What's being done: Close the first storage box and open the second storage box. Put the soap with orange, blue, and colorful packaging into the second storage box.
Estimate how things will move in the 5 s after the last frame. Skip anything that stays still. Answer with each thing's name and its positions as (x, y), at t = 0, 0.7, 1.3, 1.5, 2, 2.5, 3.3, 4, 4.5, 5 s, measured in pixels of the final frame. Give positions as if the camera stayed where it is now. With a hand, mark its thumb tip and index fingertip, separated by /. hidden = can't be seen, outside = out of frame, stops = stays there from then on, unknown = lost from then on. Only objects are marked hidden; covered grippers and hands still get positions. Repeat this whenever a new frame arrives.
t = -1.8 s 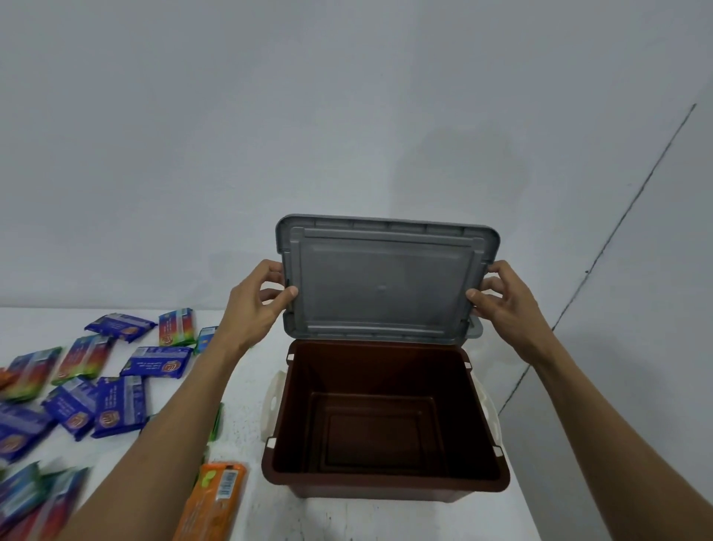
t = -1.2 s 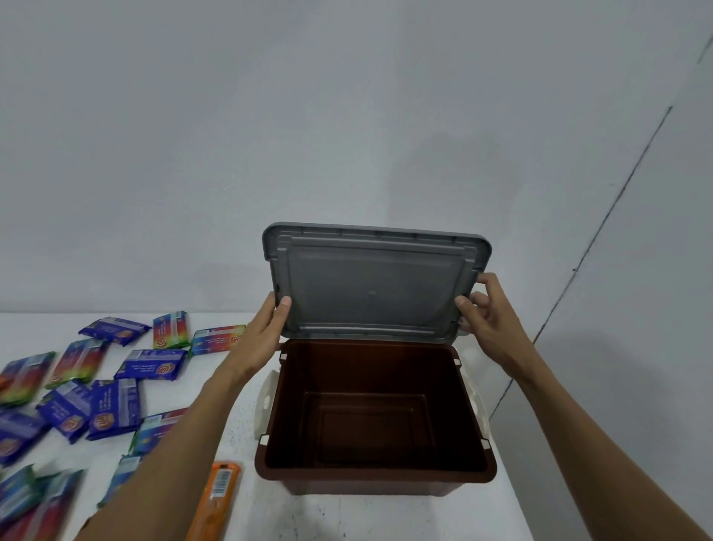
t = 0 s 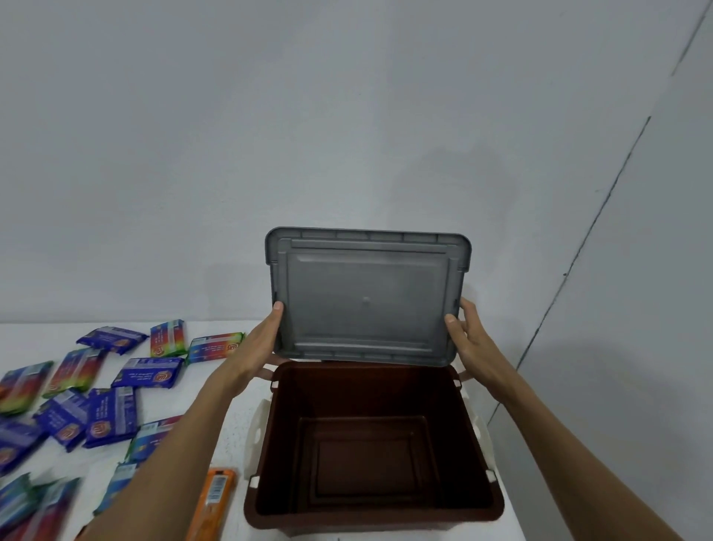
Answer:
gray storage box lid: (367, 297) (368, 325) (372, 340) stops
orange soap packet: (213, 505) (213, 505) (213, 505) (213, 505) (213, 505) (213, 505) (201, 515) (209, 413) (303, 399) (345, 424)
orange soap packet: hidden hidden hidden hidden outside outside (170, 538) (138, 481) (257, 390) (292, 378)
left hand: (282, 306)/(281, 307) (290, 312)/(296, 323) (300, 322)/(308, 349) (299, 322)/(301, 353) (248, 334)/(266, 363) (133, 467)/(136, 448) outside/(127, 509) (40, 510)/(109, 467) (212, 380)/(242, 390) (267, 364)/(291, 379)
right hand: (448, 314)/(446, 294) (438, 348)/(444, 345) (435, 344)/(438, 360) (435, 345)/(440, 357) (399, 315)/(410, 326) (178, 418)/(201, 398) (142, 494)/(188, 454) (186, 404)/(195, 406) (286, 386)/(301, 374) (350, 408)/(358, 417)

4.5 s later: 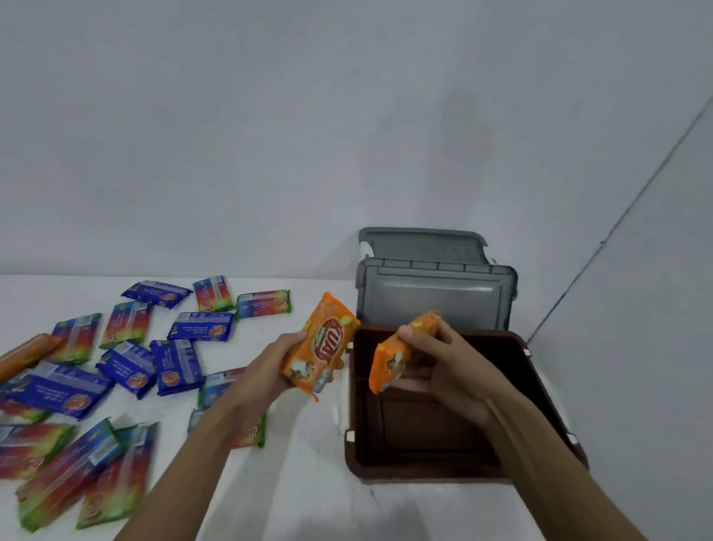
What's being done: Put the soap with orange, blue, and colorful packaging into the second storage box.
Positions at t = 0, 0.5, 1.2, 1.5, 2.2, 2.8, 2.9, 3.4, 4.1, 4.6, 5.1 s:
orange soap packet: (401, 351) (425, 376) (405, 395) (392, 394) (394, 404) stops
orange soap packet: (321, 345) (356, 334) (350, 336) (353, 336) (377, 336) (404, 367) (398, 381) (388, 387) stops
left hand: (304, 333)/(328, 343) (350, 319)/(370, 334) (341, 322)/(363, 331) (342, 322)/(361, 331) (367, 326)/(377, 318) (356, 339)/(361, 325) (354, 338)/(364, 323) (351, 341)/(360, 323) (327, 352)/(333, 332) (166, 406)/(173, 386) outside
right hand: (396, 338)/(397, 328) (433, 361)/(437, 370) (408, 395)/(406, 393) (394, 393)/(407, 403) (395, 334)/(388, 345) (420, 352)/(414, 350) (411, 364)/(404, 361) (401, 384)/(413, 370) (399, 363)/(425, 374) (239, 338)/(258, 330) (68, 432)/(96, 414)

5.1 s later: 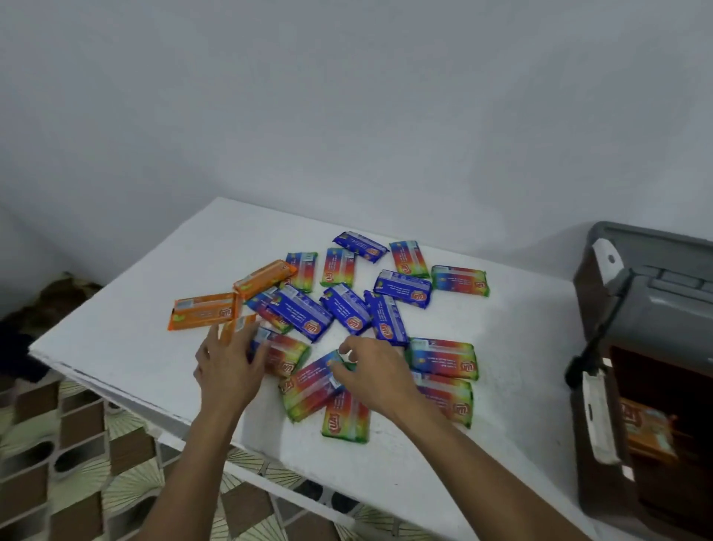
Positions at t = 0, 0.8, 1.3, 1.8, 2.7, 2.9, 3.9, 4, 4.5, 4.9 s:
orange soap packet: (265, 278) (266, 279) (264, 283) (294, 275) (597, 345) (672, 373) (644, 415) (650, 417) (654, 431) (654, 431)
orange soap packet: (232, 335) (219, 326) (214, 330) (215, 348) (493, 314) (573, 324) (666, 359) (670, 361) (707, 385) (687, 411)
left hand: (269, 342)/(254, 325) (246, 333)/(235, 331) (239, 328)/(227, 332) (217, 322)/(212, 333) (503, 308)/(490, 287) (583, 321)/(566, 294) (672, 356)/(659, 319) (675, 361)/(666, 322) outside (684, 350)/(650, 338)
right hand: (330, 356)/(340, 345) (271, 280)/(274, 272) (258, 295)/(251, 262) (266, 267)/(289, 278) (614, 324)/(598, 318) (706, 361)/(691, 350) (659, 412)/(685, 437) (667, 410)/(699, 439) outside outside/(710, 408)

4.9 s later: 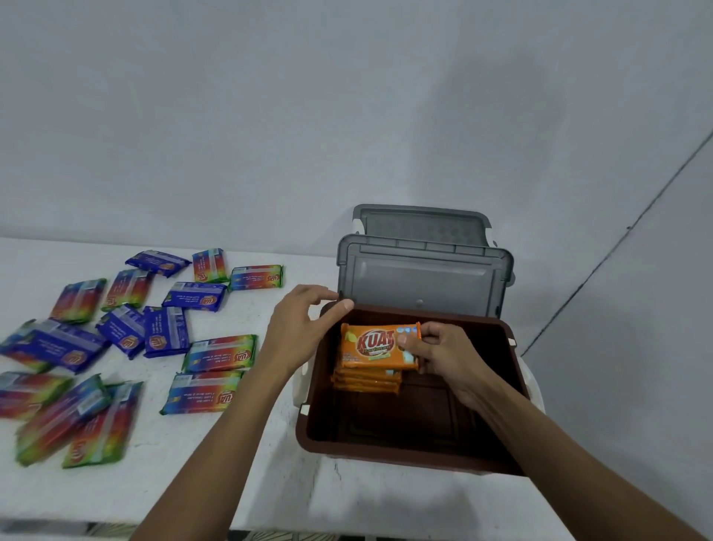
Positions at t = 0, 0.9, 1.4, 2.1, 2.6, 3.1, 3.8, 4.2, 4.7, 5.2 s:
orange soap packet: (380, 346) (365, 353) stops
orange soap packet: outside outside outside outside outside (51, 323) (243, 296) (338, 295) (353, 302) (355, 305)
blue soap packet: (64, 345) (64, 345) (64, 345) (50, 340) (61, 321) (115, 316) (328, 325) (442, 340) (435, 371) (429, 378)
left hand: (347, 298)/(342, 294) (323, 327)/(328, 300) (116, 347)/(134, 336) outside outside (7, 290)/(54, 301) (237, 290)/(245, 276) (336, 291)/(314, 254) (351, 296)/(334, 269) (354, 297)/(336, 270)
right hand: (396, 337)/(401, 339) (383, 341)/(407, 354) (189, 306)/(206, 300) (17, 362)/(50, 317) (41, 310)/(48, 309) (94, 300)/(113, 293) (336, 316)/(341, 301) (448, 331)/(458, 323) (438, 365)/(451, 355) (440, 360)/(462, 348)

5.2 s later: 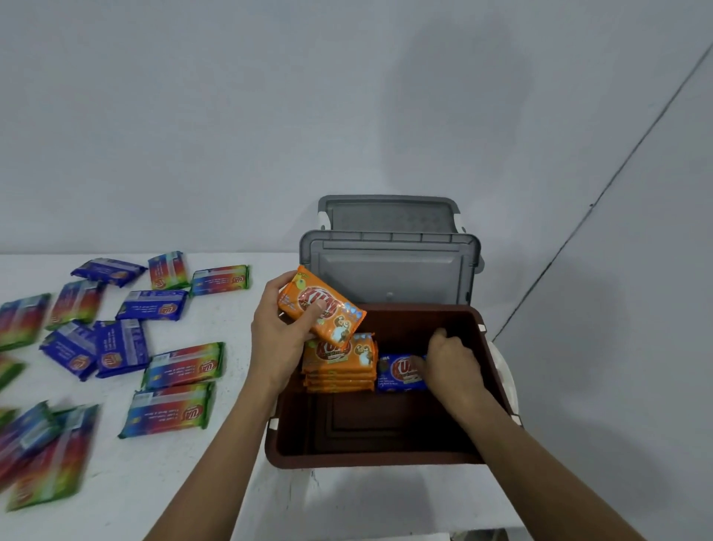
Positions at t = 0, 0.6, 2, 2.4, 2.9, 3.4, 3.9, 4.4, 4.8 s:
orange soap packet: (321, 307) (326, 311) hidden (342, 345) stops
blue soap packet: (120, 347) (120, 347) (120, 347) (120, 347) (120, 344) (107, 332) (152, 304) (260, 295) (304, 296)
rainbow soap packet: (183, 366) (183, 366) (183, 366) (183, 366) (176, 368) (174, 332) (220, 309) (322, 332) (369, 377)
left hand: (319, 298)/(298, 271) (298, 288)/(302, 280) (183, 333)/(193, 320) (104, 350)/(86, 349) (112, 350)/(94, 343) (91, 339)/(90, 330) (128, 311)/(139, 307) (240, 301)/(244, 292) (295, 305)/(285, 292)
right hand: (413, 354)/(436, 339) (335, 318)/(348, 312) (258, 319)/(271, 302) (154, 344)/(169, 318) (156, 376)/(188, 346) (145, 319)/(163, 321) (229, 249)/(210, 291) (321, 294)/(331, 302) (381, 355)/(382, 359)

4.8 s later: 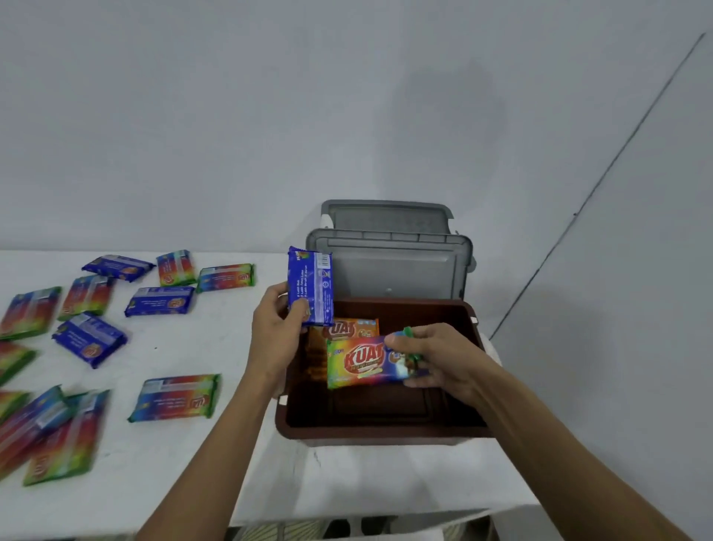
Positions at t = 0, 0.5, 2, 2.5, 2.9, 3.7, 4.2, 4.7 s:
blue soap packet: (311, 287) (305, 290) (353, 324) (389, 322) (415, 325) (407, 348) (402, 357) (404, 357)
rainbow soap packet: (371, 359) (344, 402) stops
left hand: (303, 294)/(293, 282) (297, 299)/(287, 285) (338, 301)/(344, 295) (335, 263)/(367, 285) (302, 273)/(330, 289) (294, 277)/(323, 290) (293, 278)/(324, 291) (284, 280)/(311, 290)
right hand: (382, 339)/(383, 345) (351, 395)/(357, 387) (379, 306)/(382, 310) (401, 300)/(383, 309) (409, 328)/(403, 317) (408, 341)/(420, 340) (407, 353)/(427, 342) (399, 325)/(414, 318)

